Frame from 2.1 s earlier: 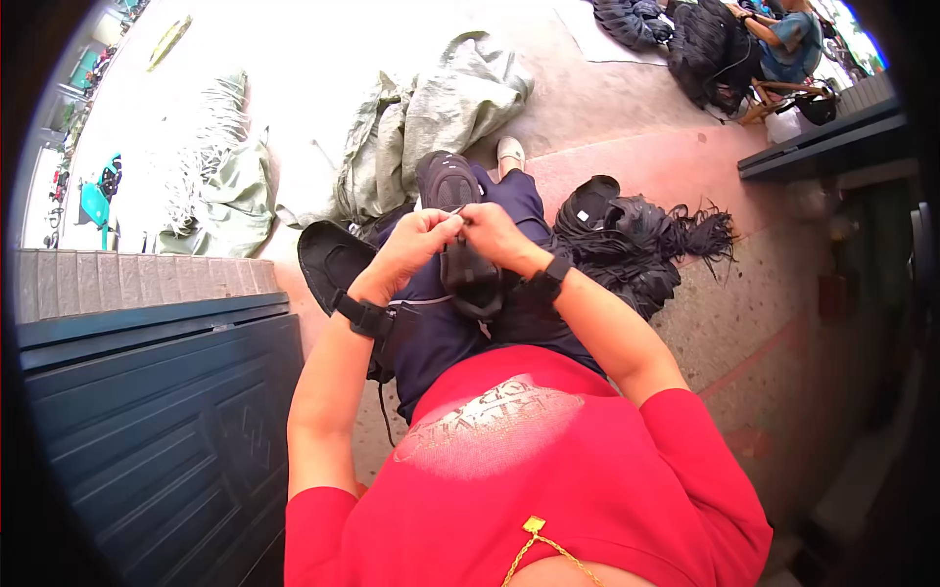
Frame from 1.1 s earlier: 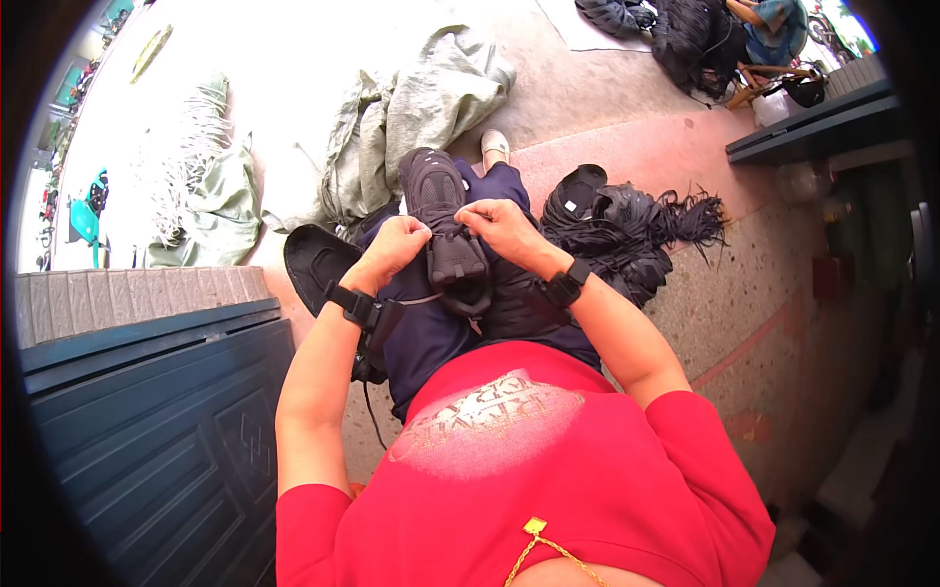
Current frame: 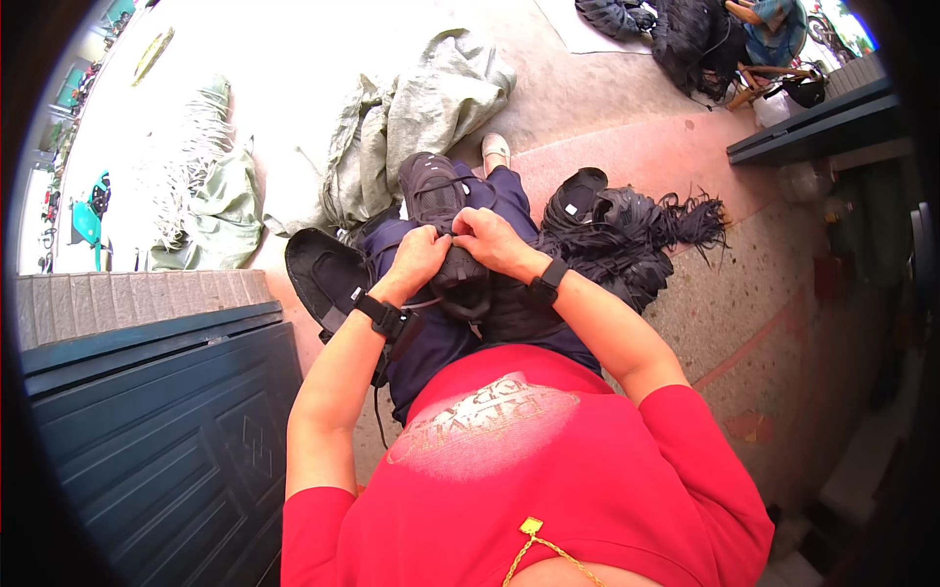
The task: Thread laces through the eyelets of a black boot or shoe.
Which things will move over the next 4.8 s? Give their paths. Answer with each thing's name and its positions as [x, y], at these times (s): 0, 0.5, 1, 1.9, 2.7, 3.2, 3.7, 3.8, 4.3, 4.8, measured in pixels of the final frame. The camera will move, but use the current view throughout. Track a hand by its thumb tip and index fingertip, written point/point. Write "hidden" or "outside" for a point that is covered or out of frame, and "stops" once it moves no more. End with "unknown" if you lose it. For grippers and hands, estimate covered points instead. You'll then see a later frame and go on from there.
left hand: [446, 238]/[437, 247] [191, 237]/[196, 233] [323, 233]/[330, 235] [454, 244]/[455, 237] [311, 179]/[317, 179] [236, 237]/[235, 230] [414, 257]/[413, 255] [419, 255]/[418, 254] [434, 258]/[418, 252] [427, 260]/[420, 252]
right hand: [461, 240]/[462, 229] [715, 224]/[714, 227] [520, 212]/[519, 207] [478, 235]/[474, 216] [467, 232]/[460, 218] [489, 236]/[482, 231] [500, 251]/[502, 257] [496, 249]/[499, 256] [481, 241]/[484, 241] [482, 246]/[494, 240]

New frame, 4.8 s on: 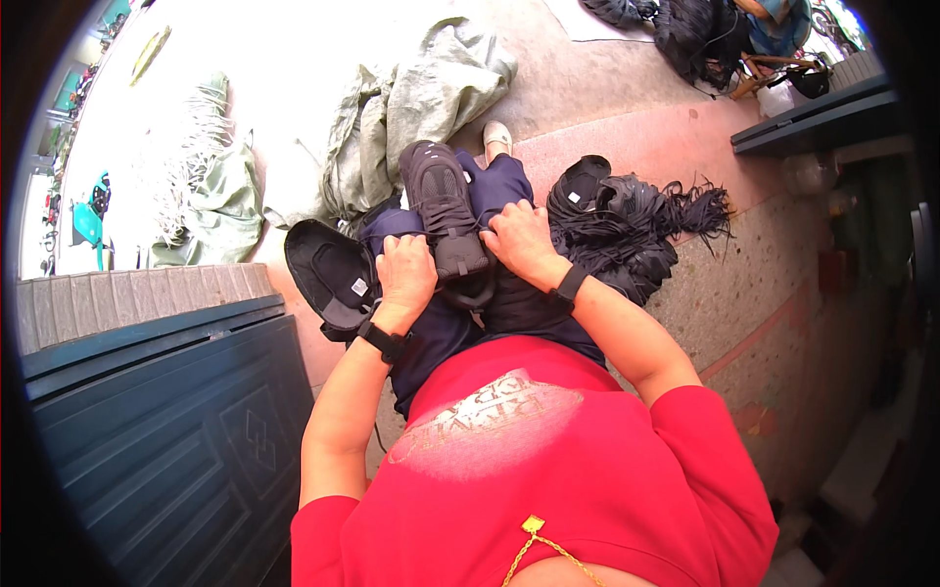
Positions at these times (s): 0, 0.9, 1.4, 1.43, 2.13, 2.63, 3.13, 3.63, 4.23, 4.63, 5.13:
black shoelace: [452, 226] [454, 207] [474, 227] [470, 228] [437, 224] [468, 200] [465, 225] [452, 234] stops
left hand: [428, 250]/[422, 242] [460, 180]/[447, 166] [424, 212]/[431, 199] [417, 219]/[425, 204] [420, 240]/[416, 236] [447, 220]/[443, 203] [226, 177]/[229, 180] [400, 247]/[403, 250] [419, 257]/[416, 251] [422, 256]/[421, 250] [430, 261]/[420, 254]
right hand: [483, 236]/[496, 229] [476, 229]/[471, 225] [712, 50]/[702, 60] [658, 63]/[647, 67] [437, 254]/[444, 249] outside/[772, 32] [709, 74]/[706, 87] [498, 239]/[501, 240] [484, 236]/[487, 236] [485, 237]/[490, 234] [487, 241]/[496, 236]

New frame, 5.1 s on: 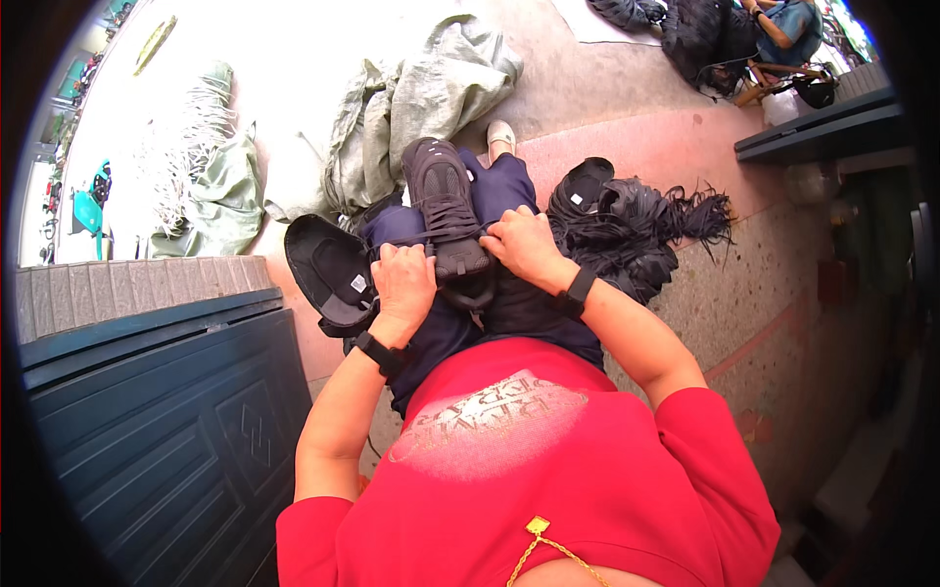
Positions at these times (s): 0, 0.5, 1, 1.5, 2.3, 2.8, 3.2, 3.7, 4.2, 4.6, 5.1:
black shoe upper: [448, 220] [455, 214] [459, 240] [456, 224] [447, 218] [449, 223] [454, 242] [449, 224] stops
black shoelace: [452, 232] [474, 227] [509, 214] [479, 236] [430, 238] [446, 229] [493, 205] [456, 236] stops
left hand: [431, 259]/[421, 252] [461, 239]/[456, 233] [484, 217]/[481, 213] [449, 244]/[444, 233] [394, 255]/[394, 244] [409, 246]/[404, 241] [485, 230]/[489, 222] [301, 177]/[312, 179] [415, 265]/[415, 257] [418, 258]/[415, 257] [427, 249]/[425, 251]
right hand: [489, 240]/[497, 235] [493, 240]/[483, 233] [574, 122]/[571, 118] [533, 140]/[529, 144] [450, 253]/[453, 255] [517, 151]/[539, 179] [623, 49]/[632, 103] [560, 179]/[553, 184] [497, 239]/[499, 241] [487, 240]/[490, 238] [488, 242]/[499, 241]

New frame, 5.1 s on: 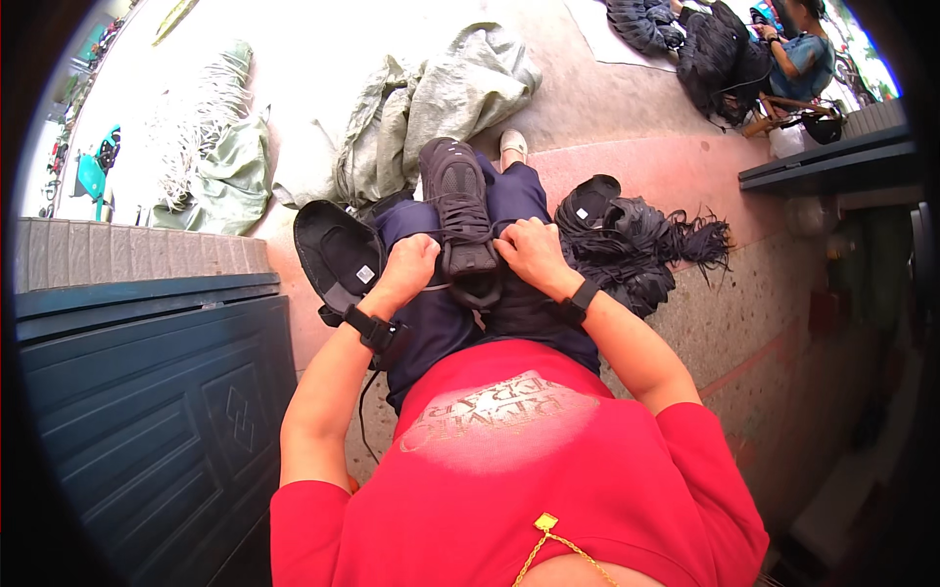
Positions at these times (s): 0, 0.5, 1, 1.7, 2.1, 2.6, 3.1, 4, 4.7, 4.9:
black shoe upper: [339, 255] [339, 255] [339, 255] [339, 259] [339, 257] [364, 216] [424, 250] [487, 247] [478, 243] [478, 238]
left hand: [437, 246]/[434, 247] [444, 256]/[438, 245] [453, 232]/[453, 229] [314, 264]/[298, 261] [327, 281]/[324, 289] [321, 257]/[309, 269] [392, 309]/[381, 282] [446, 313]/[446, 282] [459, 327]/[456, 301] [457, 315]/[454, 291]
right hand: [498, 244]/[508, 245] [498, 247]/[498, 237] [489, 229]/[488, 227] [534, 298]/[534, 290] [535, 304]/[540, 300] [560, 248]/[559, 252] [574, 225]/[560, 216] [518, 216]/[507, 225] [503, 278]/[489, 280] [504, 272]/[487, 274]

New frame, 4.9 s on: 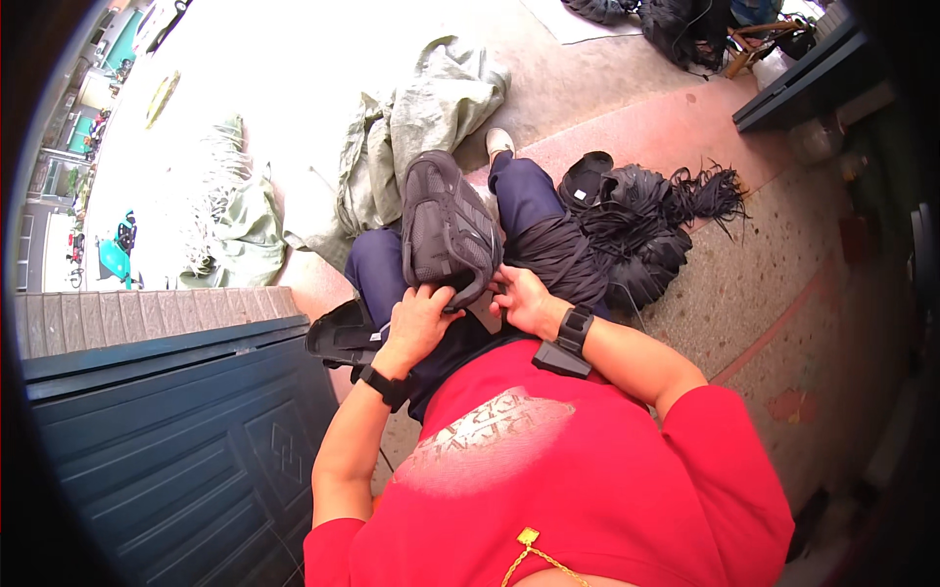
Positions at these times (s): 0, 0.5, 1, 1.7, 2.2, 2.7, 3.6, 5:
black shoelace: hidden hidden hidden hidden [468, 251] [448, 220] [443, 225] [440, 223]
left hand: [460, 316]/[451, 294] [476, 310]/[466, 293] [438, 270]/[427, 278] [457, 261]/[462, 279] [479, 264]/[482, 277] [441, 233]/[430, 222] [442, 237]/[430, 223] [424, 226]/[417, 227]
right hand: [500, 267]/[485, 272] [471, 243]/[487, 237] [481, 248]/[488, 241] [468, 308]/[467, 304] [460, 222]/[452, 227] [462, 212]/[466, 215] [455, 219]/[462, 223] [446, 218]/[442, 206]

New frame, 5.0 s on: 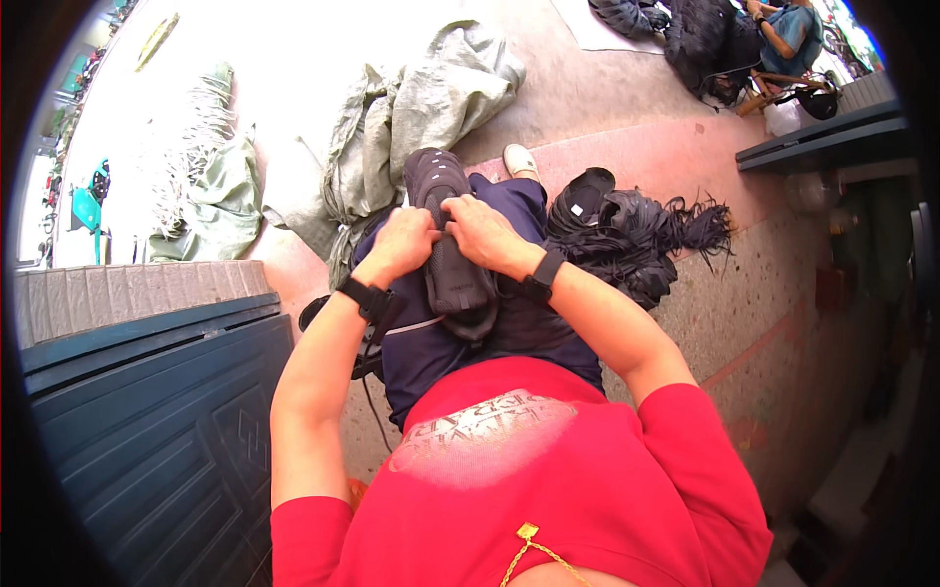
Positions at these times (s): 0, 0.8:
black shoelace: [442, 229] [372, 298]
right hand: [450, 226]/[448, 212] [868, 137]/[853, 96]

